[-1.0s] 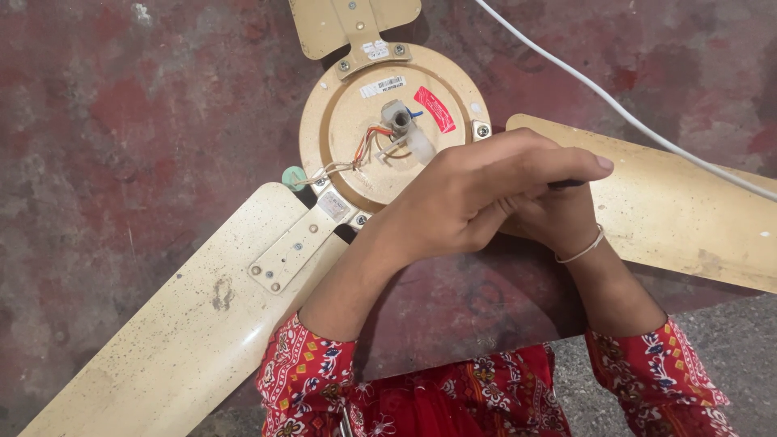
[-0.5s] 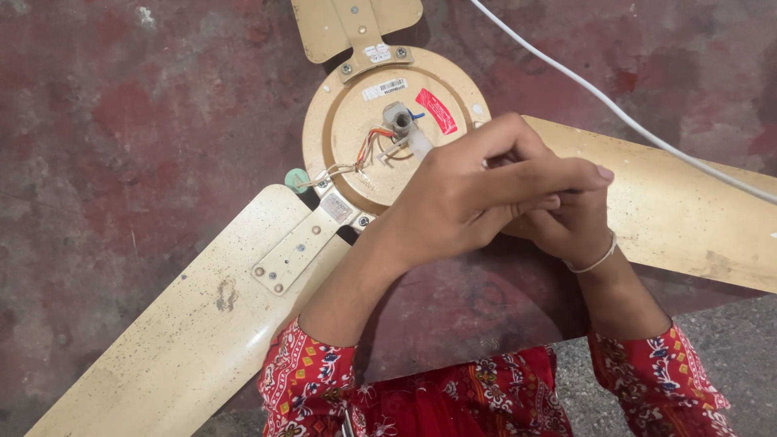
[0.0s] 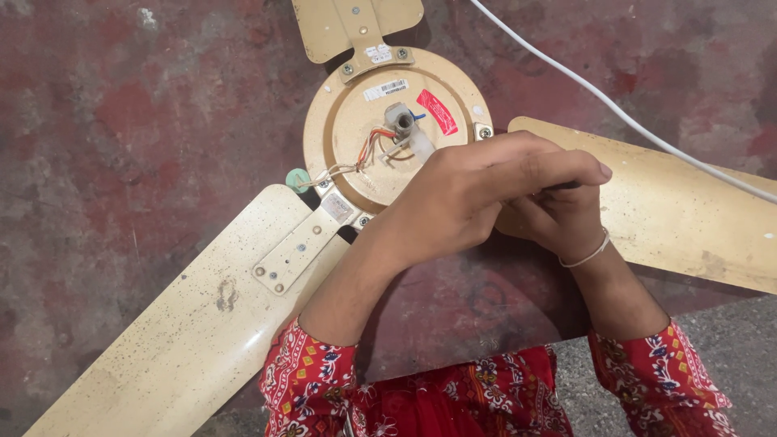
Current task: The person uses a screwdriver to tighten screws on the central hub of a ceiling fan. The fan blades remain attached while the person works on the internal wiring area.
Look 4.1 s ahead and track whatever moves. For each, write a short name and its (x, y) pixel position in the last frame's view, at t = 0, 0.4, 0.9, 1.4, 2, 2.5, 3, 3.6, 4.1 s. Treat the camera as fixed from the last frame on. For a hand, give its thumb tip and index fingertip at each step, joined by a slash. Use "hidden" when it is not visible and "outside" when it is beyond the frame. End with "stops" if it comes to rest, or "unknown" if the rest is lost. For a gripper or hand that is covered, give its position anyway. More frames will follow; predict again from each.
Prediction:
left hand: (527, 185)/(589, 177) (553, 217)/(588, 174) (530, 191)/(586, 177) (540, 214)/(587, 162) (508, 191)/(590, 150) (548, 221)/(583, 175) (546, 208)/(595, 168) (545, 200)/(586, 168) (557, 207)/(576, 158)
right hand: (504, 190)/(511, 173) (495, 200)/(503, 170) (495, 201)/(503, 182) (486, 200)/(506, 166) (487, 189)/(508, 167) (478, 195)/(499, 156) stops

